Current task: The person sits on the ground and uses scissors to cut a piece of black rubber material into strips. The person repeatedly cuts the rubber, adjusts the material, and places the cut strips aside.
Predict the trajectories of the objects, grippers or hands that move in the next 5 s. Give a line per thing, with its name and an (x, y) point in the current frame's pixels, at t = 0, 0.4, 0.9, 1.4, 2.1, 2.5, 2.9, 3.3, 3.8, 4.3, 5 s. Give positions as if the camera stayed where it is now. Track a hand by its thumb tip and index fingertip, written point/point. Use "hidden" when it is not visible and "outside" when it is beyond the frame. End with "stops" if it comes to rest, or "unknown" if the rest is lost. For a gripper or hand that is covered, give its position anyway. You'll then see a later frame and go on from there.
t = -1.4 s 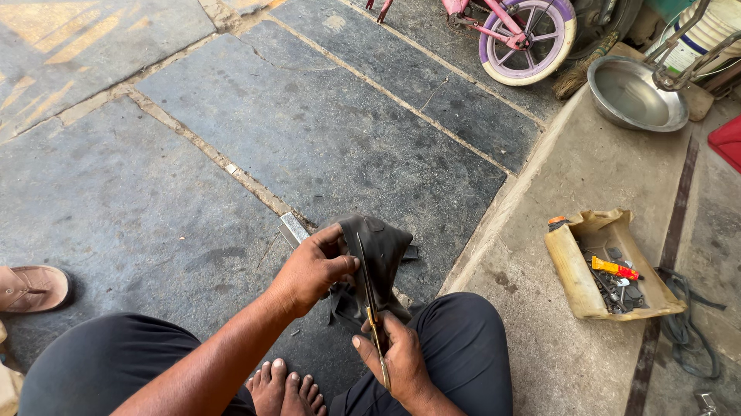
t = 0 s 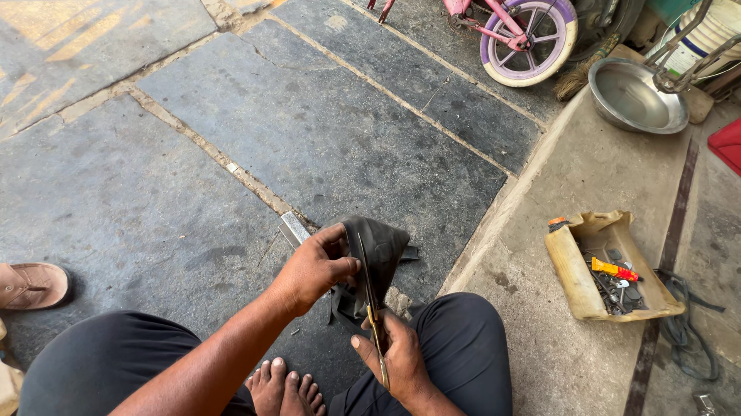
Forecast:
left hand: (358, 267)/(364, 238) (348, 250)/(355, 228) (353, 259)/(360, 229) (356, 262)/(364, 232) (356, 264)/(363, 230) (352, 253)/(358, 227) (357, 263)/(364, 232) stops

